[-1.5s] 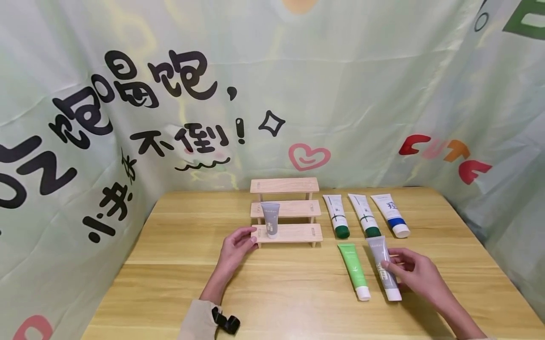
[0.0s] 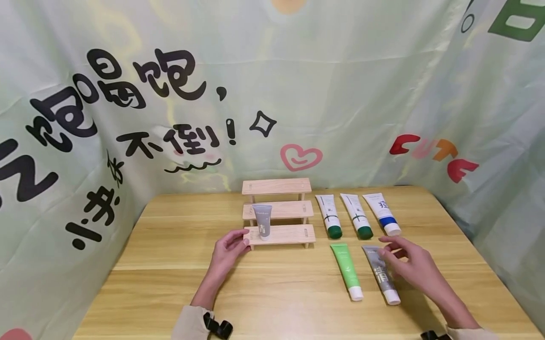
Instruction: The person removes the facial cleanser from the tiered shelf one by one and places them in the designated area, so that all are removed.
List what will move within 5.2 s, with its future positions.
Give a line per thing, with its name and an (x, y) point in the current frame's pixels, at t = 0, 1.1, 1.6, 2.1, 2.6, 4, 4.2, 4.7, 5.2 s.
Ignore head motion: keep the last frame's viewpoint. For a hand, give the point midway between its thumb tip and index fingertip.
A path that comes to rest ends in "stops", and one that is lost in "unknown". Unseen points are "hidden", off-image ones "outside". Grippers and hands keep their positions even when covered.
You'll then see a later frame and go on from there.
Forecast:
gray cleanser tube with white cap: (263, 221) (263, 221) (263, 221) (263, 221) (262, 222) (304, 220) (316, 222) (350, 232) (386, 242)
right hand: (384, 247) (312, 222) (287, 217) (272, 219) (268, 221) (312, 218) (324, 219) (360, 228) (396, 236)

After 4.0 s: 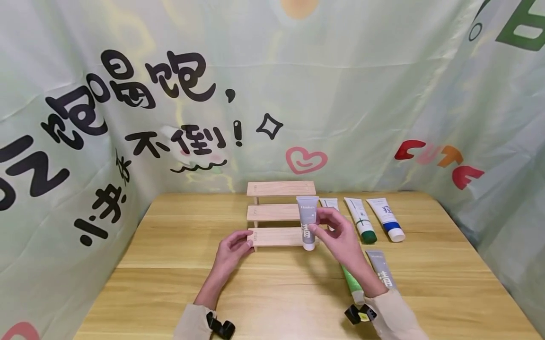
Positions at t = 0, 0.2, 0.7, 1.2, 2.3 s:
gray cleanser tube with white cap: (308, 222) (320, 225) (354, 235) (390, 246) (411, 275)
right hand: (317, 220) (329, 222) (364, 231) (400, 241) (418, 263)

